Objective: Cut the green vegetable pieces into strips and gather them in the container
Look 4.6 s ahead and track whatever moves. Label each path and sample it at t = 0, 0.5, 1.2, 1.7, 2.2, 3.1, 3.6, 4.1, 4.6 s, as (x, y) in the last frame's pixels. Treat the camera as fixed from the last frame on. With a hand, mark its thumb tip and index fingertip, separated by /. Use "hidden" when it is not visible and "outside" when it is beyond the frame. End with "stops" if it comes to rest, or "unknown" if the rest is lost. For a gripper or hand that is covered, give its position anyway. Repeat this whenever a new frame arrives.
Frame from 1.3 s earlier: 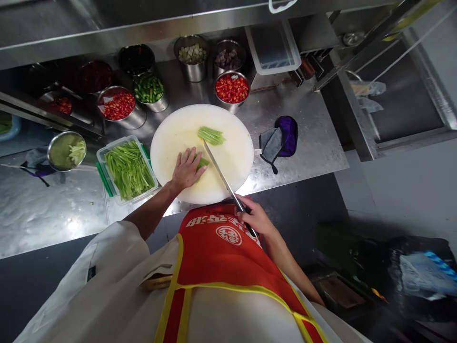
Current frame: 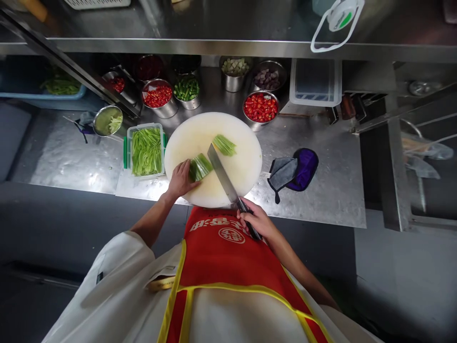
kitchen knife with black handle: (230, 189) (227, 185) (228, 183) (228, 183) (227, 183) (221, 172) (218, 173) (217, 171) (215, 168)
left hand: (200, 180)/(190, 159) (205, 178)/(196, 162) (199, 181)/(189, 164) (199, 181)/(190, 163) (199, 182)/(190, 163) (209, 171)/(211, 167) (209, 171)/(213, 169) (209, 170)/(212, 169) (197, 172)/(208, 172)
right hand: (241, 215)/(234, 197) (239, 213)/(232, 195) (239, 211)/(233, 194) (239, 210)/(233, 193) (239, 211)/(232, 193) (232, 190)/(230, 187) (229, 189)/(227, 188) (227, 187)/(226, 187) (225, 183)/(225, 183)

